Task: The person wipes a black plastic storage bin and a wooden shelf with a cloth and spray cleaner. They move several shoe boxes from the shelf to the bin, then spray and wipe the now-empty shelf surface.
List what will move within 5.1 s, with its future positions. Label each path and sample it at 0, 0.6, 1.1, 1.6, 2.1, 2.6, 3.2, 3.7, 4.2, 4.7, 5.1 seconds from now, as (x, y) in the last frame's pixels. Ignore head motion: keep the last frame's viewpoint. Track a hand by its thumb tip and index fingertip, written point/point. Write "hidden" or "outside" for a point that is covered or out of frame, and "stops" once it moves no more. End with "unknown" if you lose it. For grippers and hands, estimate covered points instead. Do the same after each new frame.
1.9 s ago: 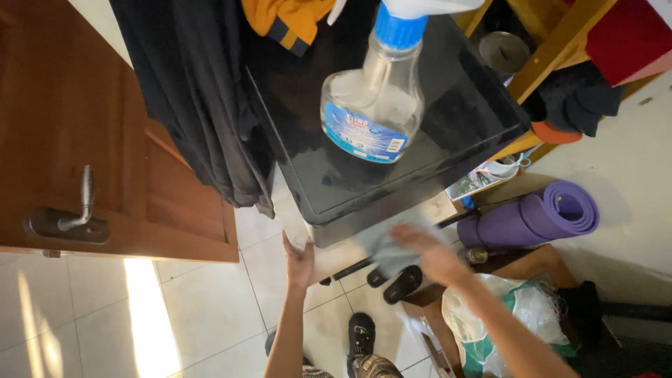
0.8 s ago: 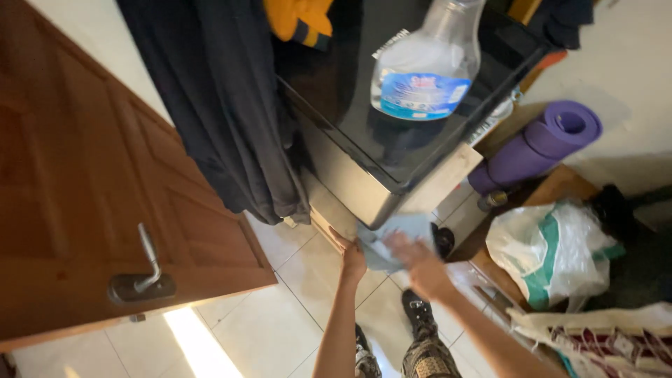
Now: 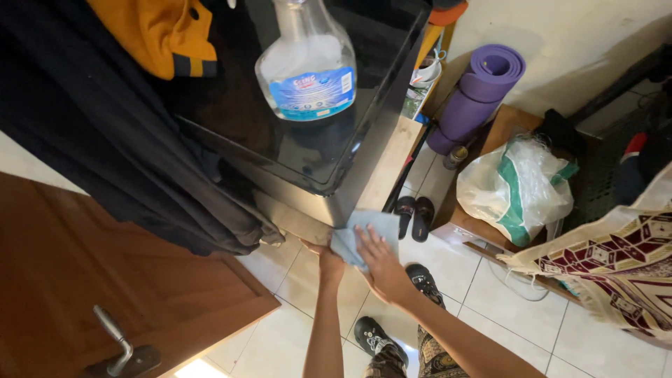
light blue cloth: (364, 237) (407, 159) (429, 115) (423, 156) (377, 114) (418, 160) (397, 123) (453, 152) (521, 68) (480, 66) (442, 83)
clear spray bottle with blue label: (304, 61) (304, 61) (304, 61) (304, 61) (304, 61) (304, 61) (304, 61) (304, 61) (304, 61) (345, 27) (386, 233)
left hand: (339, 239)/(333, 228) (382, 251)/(375, 231) (442, 178)/(441, 145) (443, 156)/(442, 129) (437, 156)/(434, 136) (436, 154)/(437, 134) (437, 152)/(440, 130) (436, 167)/(440, 141) (448, 128)/(422, 108) (379, 8)/outside (397, 194)/(332, 136)
right hand: (360, 262)/(357, 232) (408, 186)/(401, 154) (436, 129)/(438, 107) (426, 153)/(426, 159) (391, 120)/(375, 117) (416, 159)/(415, 174) (411, 131)/(394, 131) (450, 137)/(444, 153) (579, 46)/(535, 52) (542, 41)/(489, 37) (511, 51)/(436, 52)

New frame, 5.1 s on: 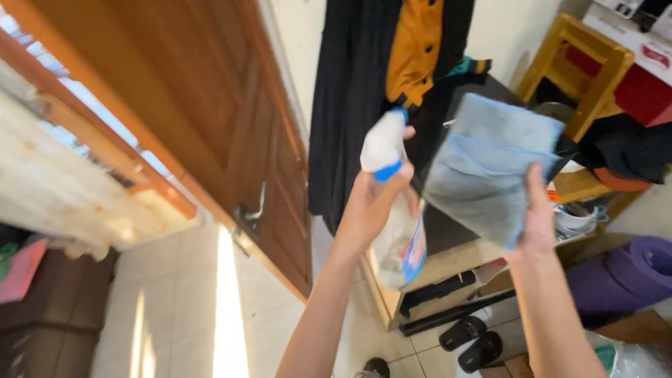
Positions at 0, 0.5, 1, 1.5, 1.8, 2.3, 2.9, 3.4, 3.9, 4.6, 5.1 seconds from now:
light blue cloth: (489, 166) (453, 257) (459, 283) (448, 304) (439, 317) (470, 305) (632, 203) (631, 190) (591, 223) (503, 220) (453, 169)
clear spray bottle with blue label: (395, 210) (419, 355) outside outside outside outside (468, 163) (479, 121) (482, 134) stops
left hand: (407, 172)/(398, 133) (451, 331)/(441, 285) (493, 377)/(472, 350) outside/(451, 373) outside outside/(464, 352) (518, 124)/(496, 90) (532, 80)/(510, 54) (547, 165)/(550, 152) (516, 279)/(521, 261) (530, 271)/(537, 249)
right hand: (536, 166)/(500, 150) (490, 246)/(448, 245) (492, 272)/(450, 271) (485, 299)/(449, 289) (470, 314)/(442, 302) (501, 309)/(474, 293) outside/(649, 187) (662, 189)/(635, 184) (607, 219)/(592, 217) (516, 242)/(508, 215) (460, 190)/(462, 169)

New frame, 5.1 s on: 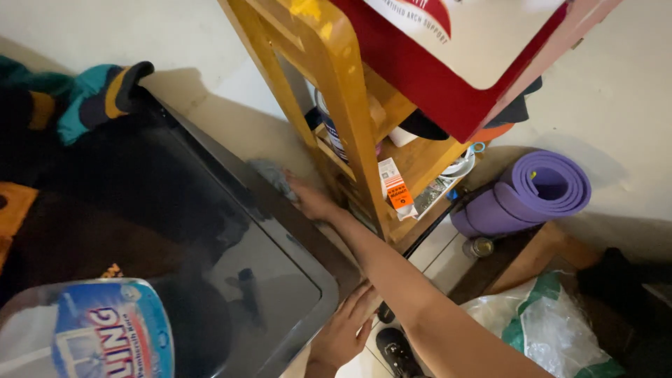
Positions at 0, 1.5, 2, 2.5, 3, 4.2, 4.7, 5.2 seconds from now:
light blue cloth: (273, 177) (316, 201) (380, 265) (294, 194) (348, 230) (305, 189) (335, 202) (321, 183)
left hand: (370, 319)/(373, 285) (370, 313)/(371, 284) (367, 313)/(367, 284) (372, 311)/(372, 282) (373, 318)/(374, 290) (387, 313)/(387, 283) (389, 311)/(392, 279) (391, 311)/(393, 277)
right hand: (293, 200)/(284, 173) (320, 211)/(311, 221) (382, 270)/(376, 285) (310, 211)/(308, 208) (354, 244)/(347, 262) (317, 202)/(315, 202) (349, 223)/(347, 227) (335, 201)/(330, 198)

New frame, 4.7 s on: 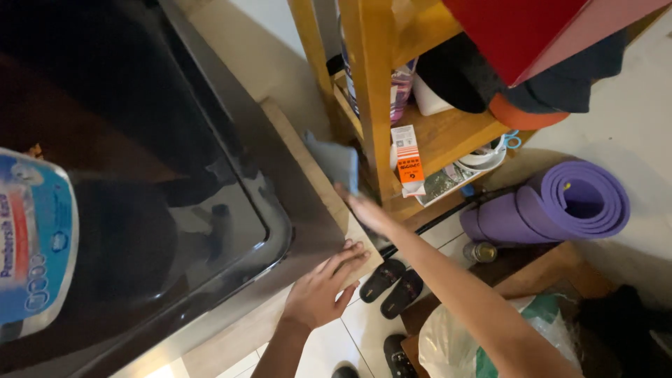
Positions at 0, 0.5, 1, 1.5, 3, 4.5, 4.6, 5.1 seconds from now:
light blue cloth: (334, 163) (324, 137) (359, 193) (388, 250) (363, 354) (277, 364) (273, 350) (247, 329)
clear spray bottle with blue label: (36, 242) (36, 242) (36, 242) (36, 242) (36, 242) outside (120, 369) (133, 354)
left hand: (354, 285)/(366, 254) (357, 285)/(369, 253) (362, 289)/(375, 258) (361, 301)/(373, 271) outside outside outside (157, 366)/(113, 360)
right hand: (342, 188)/(340, 192) (332, 161)/(330, 158) (361, 204)/(350, 220) (389, 256)/(391, 262) (451, 274)/(431, 238) (315, 320)/(312, 305) (315, 314)/(319, 296) (281, 297)/(284, 283)

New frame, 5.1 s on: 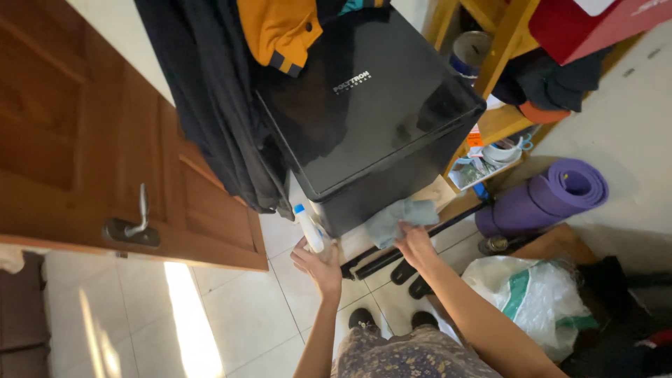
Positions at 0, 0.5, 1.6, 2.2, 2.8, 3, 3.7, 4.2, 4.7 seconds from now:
light blue cloth: (398, 222) (381, 228) (417, 213) stops
clear spray bottle with blue label: (317, 237) (330, 240) stops
small orange and white carton: (474, 138) (474, 138) (474, 138) (476, 139) (505, 140) (489, 146) (502, 148) (512, 147) (518, 138)
small white glue bottle: hidden hidden hidden hidden hidden hidden (534, 116) (526, 130) hidden
left hand: (337, 245)/(306, 239) (339, 259)/(295, 236) (474, 190)/(464, 170) (490, 178)/(493, 159) (505, 158)/(487, 141) (494, 163)/(477, 150) (500, 168)/(485, 148) (514, 165)/(499, 147) (511, 164)/(495, 147)
right hand: (402, 219)/(401, 212) (387, 225)/(412, 216) (503, 141)/(508, 148) (483, 150)/(481, 154) (518, 125)/(510, 123) (474, 134)/(478, 106) (536, 124)/(529, 113) (535, 126)/(526, 116) (529, 133)/(526, 117)

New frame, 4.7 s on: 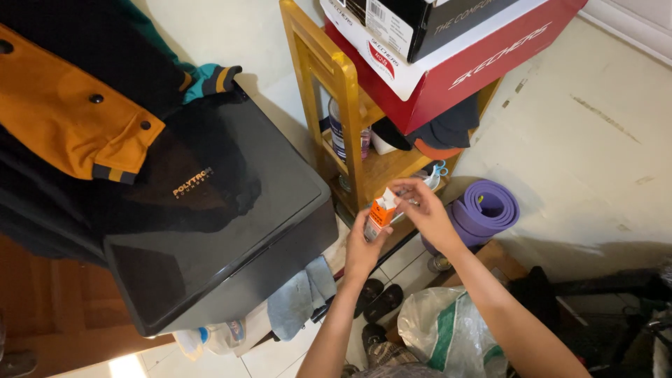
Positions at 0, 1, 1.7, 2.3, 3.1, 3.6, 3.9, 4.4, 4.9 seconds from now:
small orange and white carton: (381, 215) (391, 212) (384, 157) (372, 164) stops
left hand: (391, 229)/(377, 210) (396, 228)/(378, 201) (391, 212)/(381, 193) (392, 175)/(385, 159) outside outside outside outside outside
right hand: (397, 202)/(393, 186) (403, 212)/(399, 196) (380, 165)/(386, 148) (394, 177)/(401, 159) outside unknown

